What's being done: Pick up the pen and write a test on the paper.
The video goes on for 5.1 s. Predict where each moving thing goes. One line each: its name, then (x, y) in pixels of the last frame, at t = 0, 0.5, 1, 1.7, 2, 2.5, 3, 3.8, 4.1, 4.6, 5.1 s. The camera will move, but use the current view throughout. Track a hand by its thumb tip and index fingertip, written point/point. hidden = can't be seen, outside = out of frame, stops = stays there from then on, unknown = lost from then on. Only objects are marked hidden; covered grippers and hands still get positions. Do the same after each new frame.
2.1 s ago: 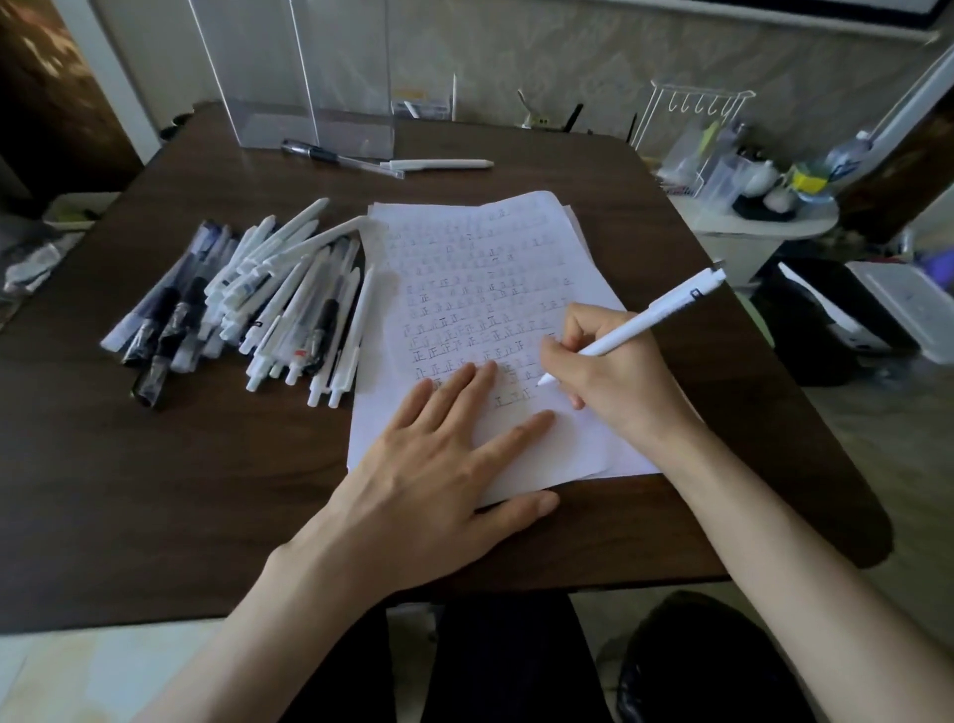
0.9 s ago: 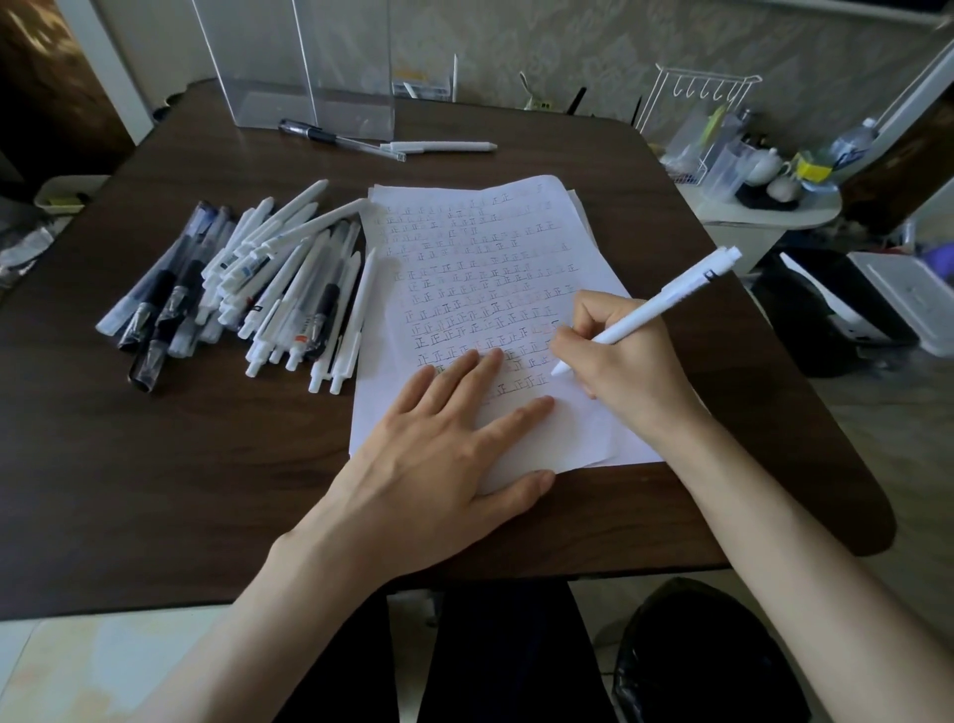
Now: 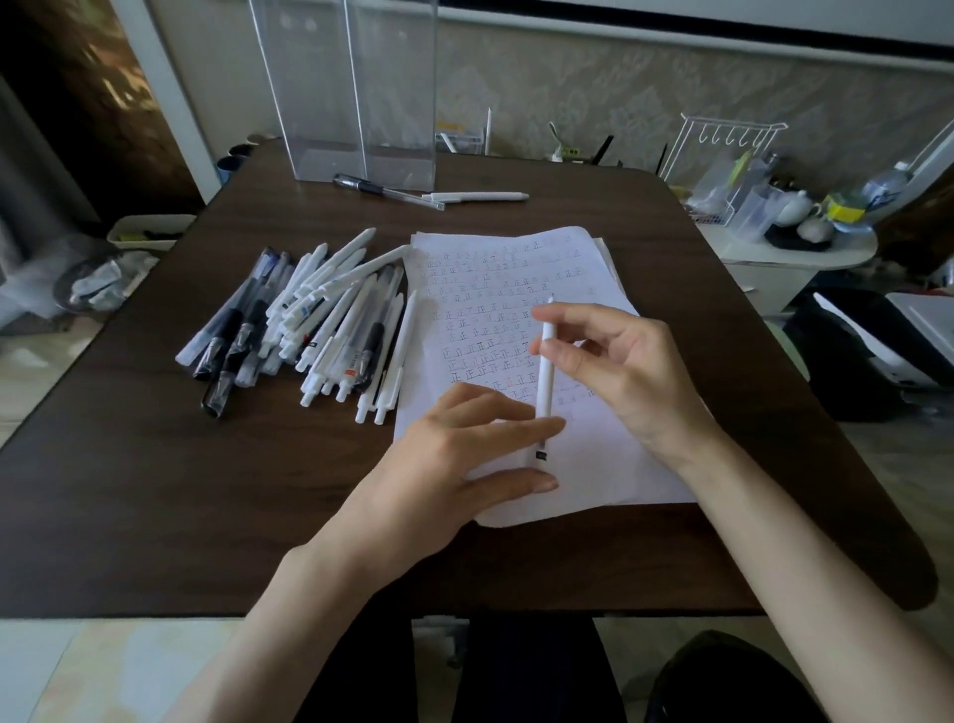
white retractable pen: (546, 379) (329, 256) (331, 263) hidden hidden hidden hidden hidden hidden hidden hidden
clear gel pen with black grip: (388, 192) (388, 192) (387, 192) (481, 286) (577, 317) (610, 346) (673, 344) (665, 344) (663, 347) (679, 340) (649, 350)
black pen cap: (347, 180) (347, 180) (347, 180) (408, 274) (426, 292) (455, 323) (486, 355) (484, 354) (484, 354) (498, 342) (511, 360)
left hand: (552, 474)/(562, 415) (349, 326)/(350, 286) (337, 313)/(345, 293) (420, 303)/(410, 252) (537, 341)/(512, 346) (561, 371)/(524, 361) (544, 438)/(540, 353) (546, 435)/(539, 355) (547, 436)/(540, 355) (501, 375)/(514, 327) (527, 375)/(522, 354)
right hand: (537, 341)/(528, 309) (424, 231)/(412, 198) (426, 201)/(433, 203) (518, 295)/(520, 298) (592, 302)/(602, 305) (565, 336)/(541, 350) (590, 367)/(626, 377) (593, 370)/(627, 378) (589, 374)/(622, 384) (583, 336)/(609, 357) (596, 330)/(597, 352)

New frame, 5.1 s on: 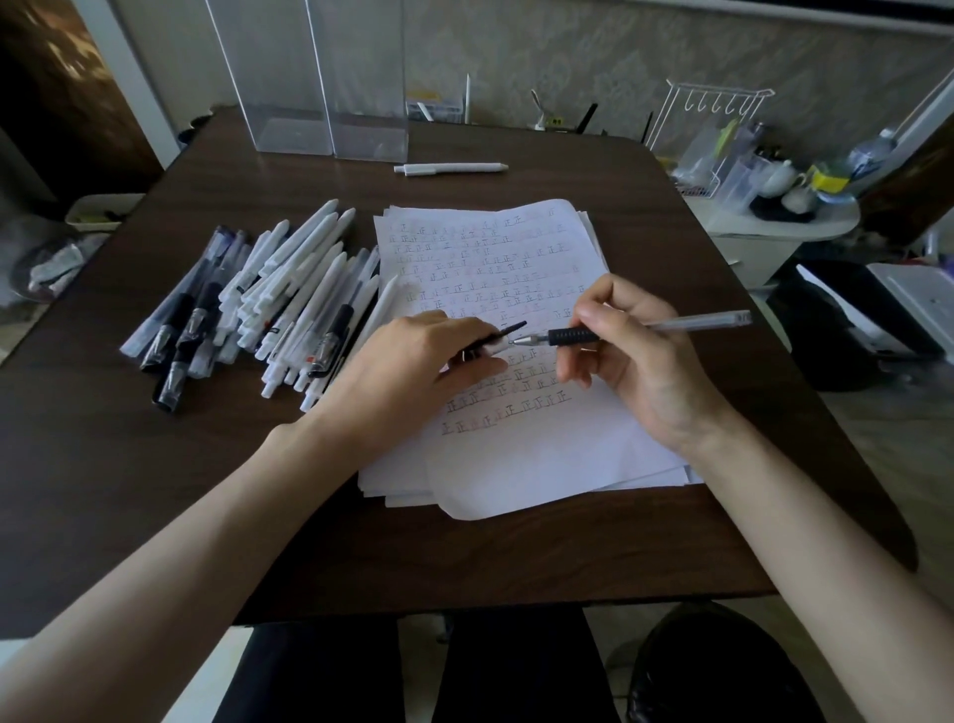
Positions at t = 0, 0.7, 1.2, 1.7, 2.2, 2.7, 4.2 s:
clear gel pen with black grip: (632, 329) (596, 329) (312, 212) (316, 233) (319, 253) (321, 273) (321, 273)
black pen cap: (486, 343) (500, 344) hidden hidden hidden (298, 306) (298, 306)
white retractable pen: (450, 168) (450, 168) (450, 168) (446, 167) (489, 154) (613, 303) (671, 332)
left hand: (505, 358)/(500, 335) (512, 352)/(501, 338) (297, 236)/(298, 249) (327, 269)/(316, 256) (339, 266)/(337, 259) (515, 382)/(502, 368) (601, 496)/(580, 405)
right hand: (577, 309)/(577, 332) (544, 319)/(561, 344) (434, 219)/(427, 210) (455, 177)/(447, 144) (457, 160)/(455, 153) (522, 323)/(568, 307) (584, 349)/(616, 369)

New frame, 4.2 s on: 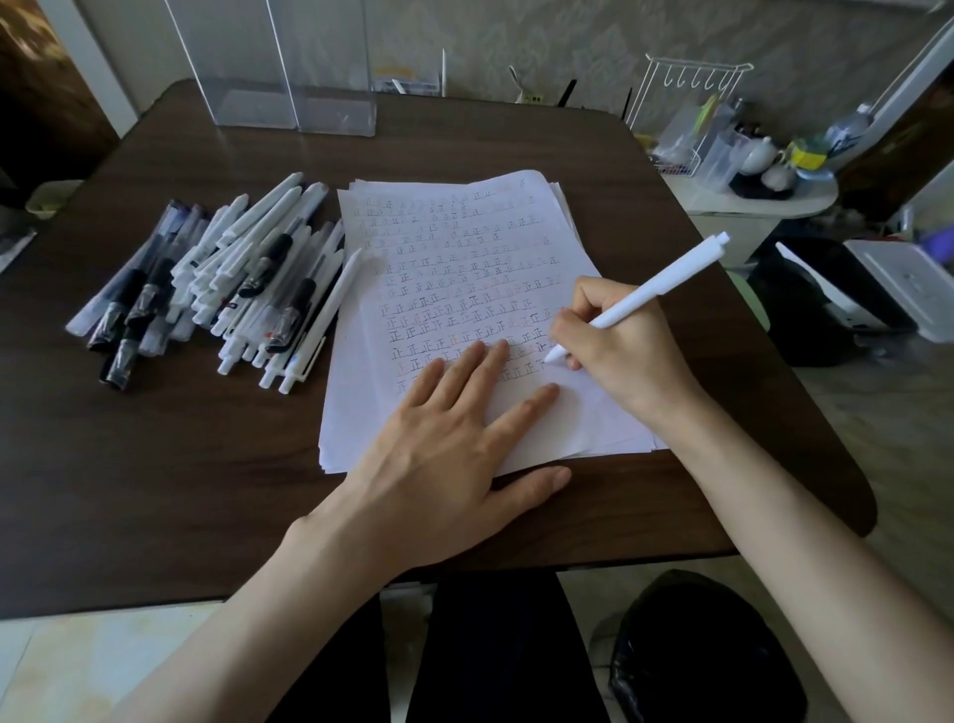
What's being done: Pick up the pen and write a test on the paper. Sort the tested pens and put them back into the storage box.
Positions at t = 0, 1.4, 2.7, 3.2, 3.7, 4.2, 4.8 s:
white retractable pen: (638, 298) (514, 370) hidden hidden hidden hidden hidden
few white pens: hidden hidden hidden hidden (333, 243) (422, 254) (527, 219)
small bunch of white pens: hidden hidden hidden hidden (182, 220) (201, 225) (212, 218)
bunch of dark gel pens: (139, 291) (139, 291) (169, 270) (175, 259) hidden hidden (182, 364)
large bunch of white pens: (270, 283) (270, 283) (251, 265) (203, 246) (227, 268) stops
left hand: (566, 461)/(548, 374) (558, 480)/(545, 402) (189, 262)/(149, 224) (202, 257)/(203, 213) (152, 278)/(167, 243) (212, 257)/(154, 206) (235, 244)/(184, 221)
right hand: (553, 319)/(585, 338) (506, 341)/(495, 300) (290, 258)/(333, 251) (201, 264)/(252, 199) (318, 243)/(346, 198) (419, 223)/(413, 188) (501, 253)/(514, 220)

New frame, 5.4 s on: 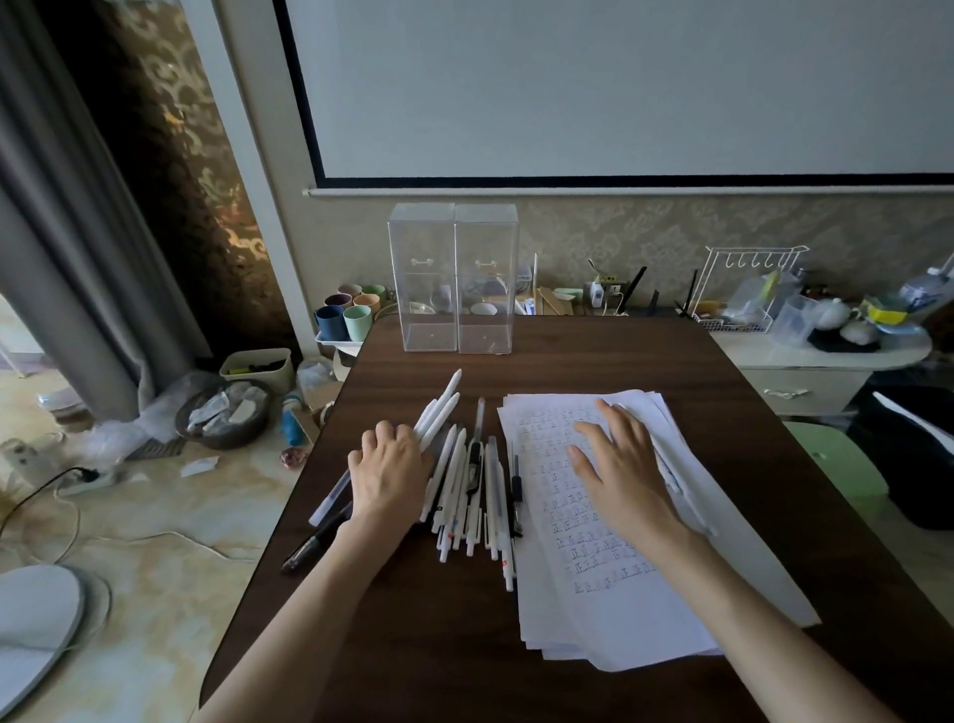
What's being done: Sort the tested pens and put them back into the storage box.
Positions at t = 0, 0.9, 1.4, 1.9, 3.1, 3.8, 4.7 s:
few white pens: (668, 471) (636, 427) (645, 448) (621, 457) hidden hidden hidden
small bunch of white pens: (431, 420) (562, 449) (613, 465) (606, 465) (625, 465) stops
black-capped gel pen: hidden (593, 562) (593, 562) (571, 542) (536, 508) hidden hidden
clear gel pen with black grip: (475, 452) (475, 452) (475, 452) (475, 452) (475, 452) (475, 452) (498, 447)
bunch of dark gel pens: (331, 519) (331, 519) (331, 519) (331, 519) (369, 510) (375, 512) (363, 499)
left hand: (422, 435)/(409, 437) (583, 461)/(570, 489) (574, 459)/(591, 453) (555, 488)/(548, 466) (385, 477)/(367, 463) (411, 486)/(397, 467) (441, 465)/(417, 458)
right hand: (572, 446)/(574, 426) (621, 437)/(630, 419) (641, 470)/(632, 462) (608, 497)/(597, 464) (541, 496)/(546, 462) (487, 429)/(504, 441) (496, 435)/(515, 451)

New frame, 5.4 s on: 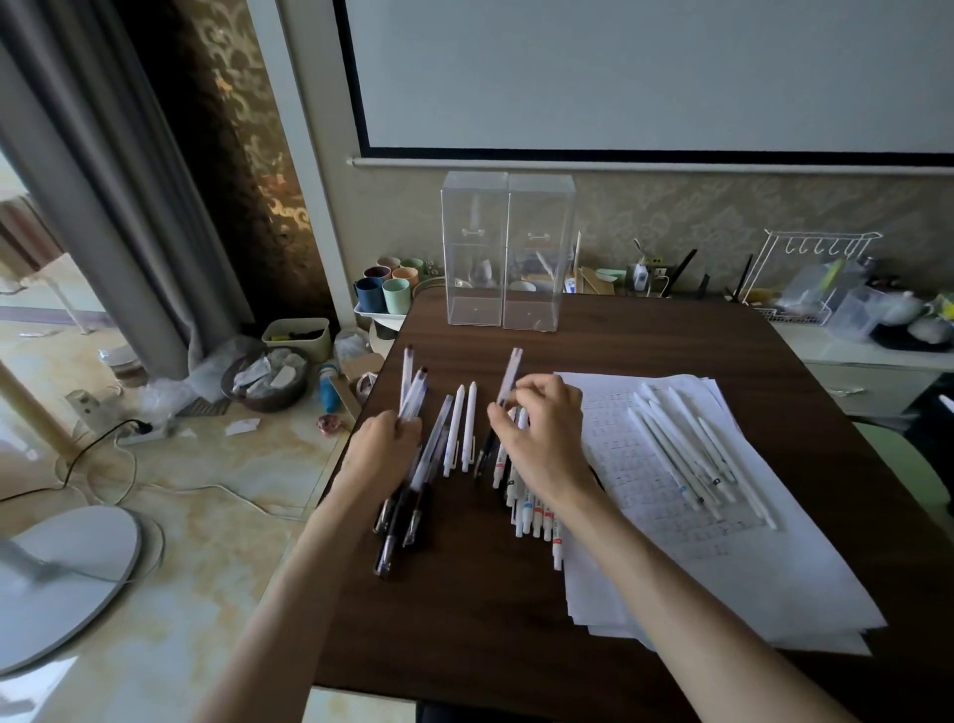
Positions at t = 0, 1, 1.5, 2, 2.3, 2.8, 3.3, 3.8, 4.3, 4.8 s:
clear capped gel pen: hidden (592, 496) (481, 508) (427, 514) (427, 514) (427, 514) (427, 514) (427, 514) hidden hidden
bunch of dark gel pens: (410, 465) (432, 481) (416, 476) (421, 478) (422, 479) (423, 479) (425, 477) stops
large bunch of white pens: (531, 484) (531, 484) (531, 484) (531, 484) (531, 484) (519, 482) (500, 449) (498, 443) (519, 430) (645, 413)
left hand: (414, 416)/(404, 442) (462, 460)/(430, 413) (437, 454)/(415, 416) (417, 447)/(412, 413) (421, 445)/(414, 411) (439, 439)/(408, 408) (443, 451)/(411, 406) (442, 454)/(416, 409) (467, 459)/(437, 402) (464, 459)/(436, 405)
right hand: (490, 403)/(499, 414) (568, 452)/(589, 460) (459, 461)/(475, 486) (511, 400)/(530, 417) (509, 401)/(527, 409) (456, 407)/(462, 410) (458, 449)/(502, 400) (475, 452)/(497, 419) (508, 426)/(506, 401) (635, 381)/(626, 365)

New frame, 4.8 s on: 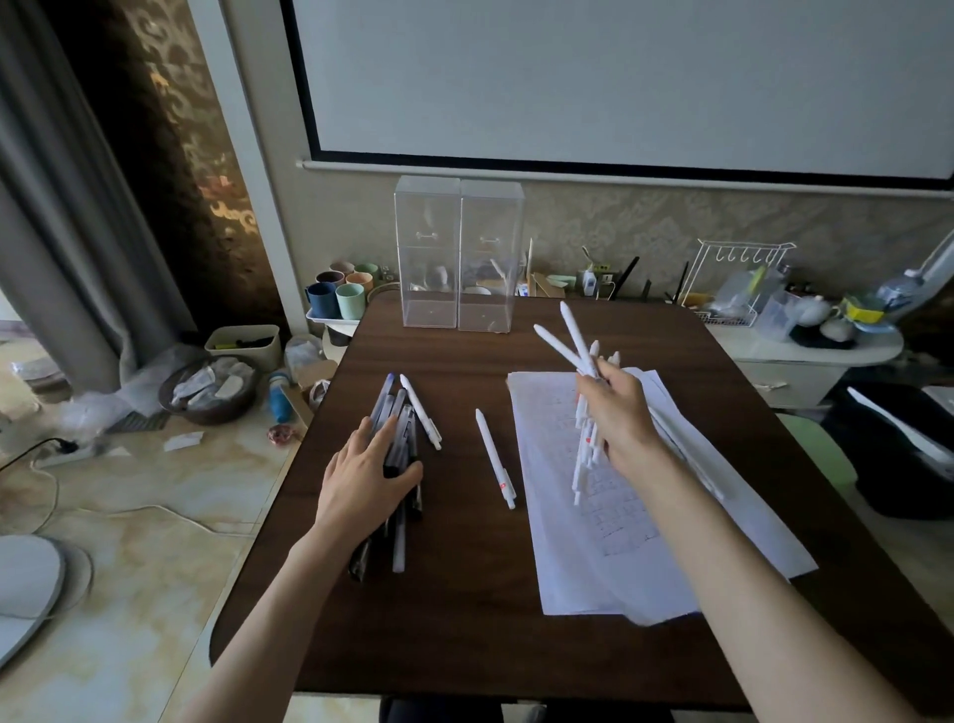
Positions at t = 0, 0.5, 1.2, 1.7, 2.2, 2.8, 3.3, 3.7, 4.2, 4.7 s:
bunch of dark gel pens: (389, 480) (386, 480) (399, 482) (433, 493) (430, 507) stops
large bunch of white pens: (590, 405) (589, 461) stops
pair of white pens: (422, 411) (422, 411) (481, 394) (541, 422) (541, 422) (541, 422) hidden hidden hidden hidden
white pen with orange label: (496, 458) (496, 458) (489, 403) hidden hidden hidden hidden hidden hidden hidden
clear plastic storage box: (428, 252) (428, 252) (428, 252) (428, 252) (428, 252) (425, 265) (410, 301) (409, 308) (405, 301) (411, 297)
clear plastic storage box: (490, 256) (490, 256) (490, 256) (490, 256) (490, 256) (500, 266) (508, 282) stops
left hand: (420, 457)/(391, 405) (420, 457)/(391, 404) (423, 454)/(385, 402) (470, 435)/(433, 394) (440, 284)/(387, 258) (443, 288)/(415, 244) (430, 324)/(392, 275) (424, 332)/(376, 279) stops
right hand: (580, 375)/(572, 361) (516, 427)/(527, 406) (485, 400)/(497, 412) (562, 411)/(571, 406) (482, 281)/(522, 254) (492, 287)/(518, 253) (490, 275)/(528, 235) (399, 282)/(452, 229) (399, 244)/(449, 193) (399, 215)/(449, 168)

